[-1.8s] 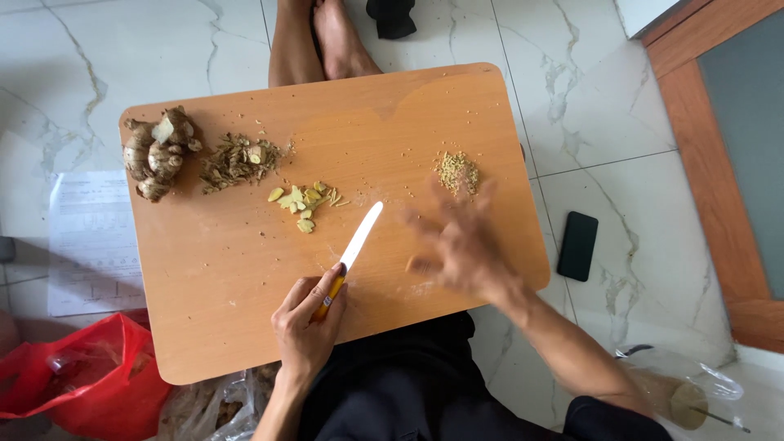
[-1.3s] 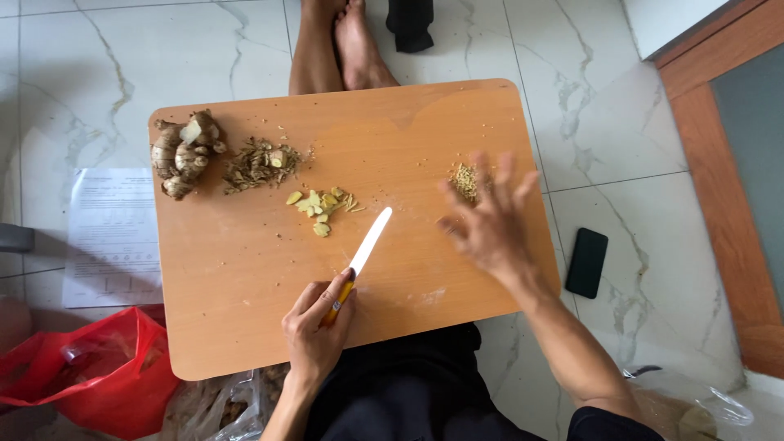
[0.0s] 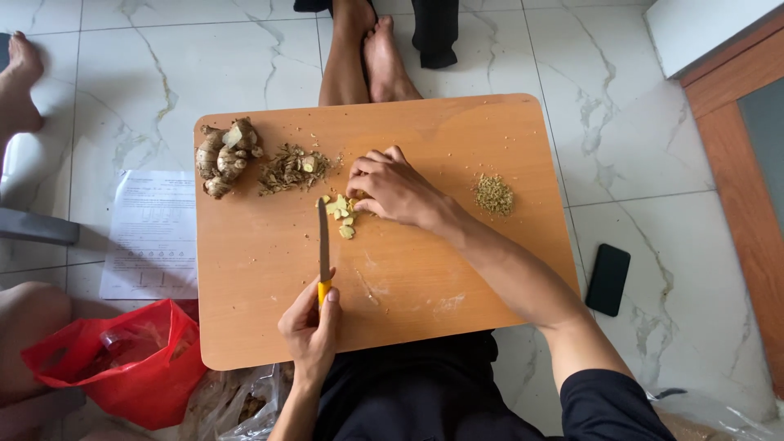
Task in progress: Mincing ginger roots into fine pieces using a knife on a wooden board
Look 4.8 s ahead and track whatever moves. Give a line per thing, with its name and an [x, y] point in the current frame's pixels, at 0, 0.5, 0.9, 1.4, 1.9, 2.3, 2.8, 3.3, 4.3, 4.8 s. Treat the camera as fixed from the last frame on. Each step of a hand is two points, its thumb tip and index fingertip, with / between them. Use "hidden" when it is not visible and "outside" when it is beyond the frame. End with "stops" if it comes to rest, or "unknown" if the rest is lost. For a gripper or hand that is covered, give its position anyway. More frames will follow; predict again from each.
yellow-handled knife: [325, 261] [340, 261] [365, 276] [395, 279] [399, 288] [400, 288] [406, 280] [395, 289] [407, 281] [411, 276]
thin ginger slice: hidden [392, 192] [420, 234] [423, 251] stops
left hand: [335, 294]/[331, 271] [346, 288]/[342, 266] [369, 290]/[368, 265] [383, 306]/[382, 281] [385, 315]/[387, 289] [385, 315]/[389, 290] [392, 302]/[395, 278] [382, 314]/[386, 288] [395, 302]/[397, 278] [399, 300]/[401, 273]
right hand: [358, 210]/[350, 194] [380, 201]/[379, 201] [424, 250]/[422, 238] [424, 259]/[422, 253] stops

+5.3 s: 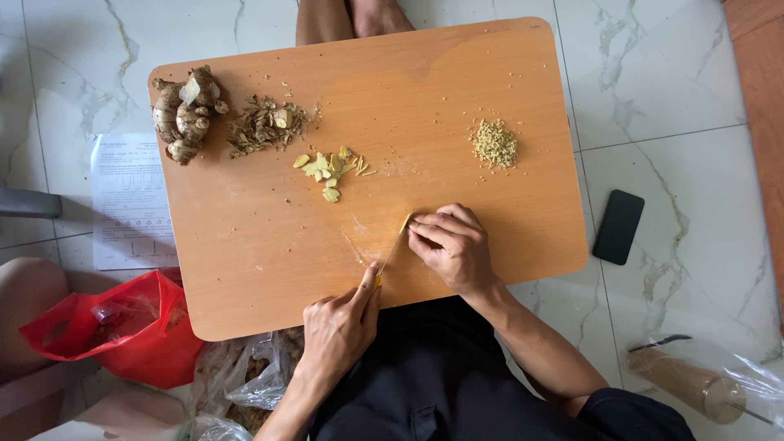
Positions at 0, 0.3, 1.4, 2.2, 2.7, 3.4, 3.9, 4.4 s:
yellow-handled knife: [383, 266] [393, 248] [391, 256] [384, 266] [389, 261] [388, 263] [395, 253] [396, 248]
left hand: [372, 289]/[373, 260] [382, 277]/[383, 245] [380, 283]/[381, 254] [373, 290]/[376, 261] [378, 289]/[379, 259] [378, 287]/[378, 259] [386, 278]/[387, 248] [387, 277]/[384, 247]

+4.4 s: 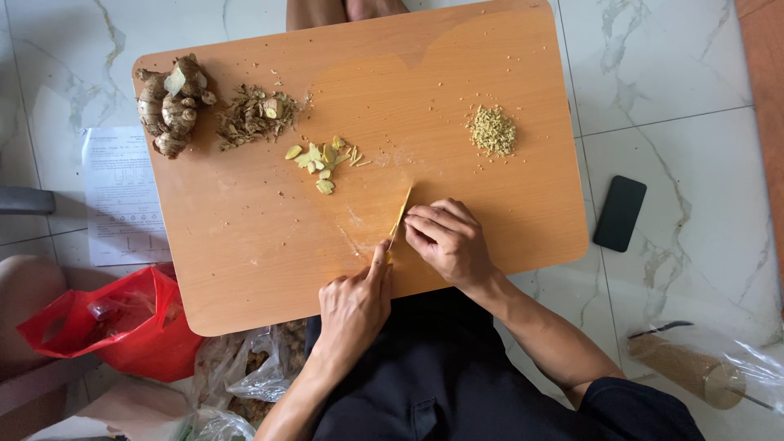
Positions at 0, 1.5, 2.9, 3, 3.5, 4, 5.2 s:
yellow-handled knife: [392, 240] [388, 249] [388, 258] [388, 258] [395, 241] stops
left hand: [383, 269]/[379, 239] [380, 277]/[381, 244] [379, 287]/[378, 257] [379, 287]/[378, 258] [385, 269]/[390, 236] [381, 278]/[379, 249] [384, 273]/[389, 246]

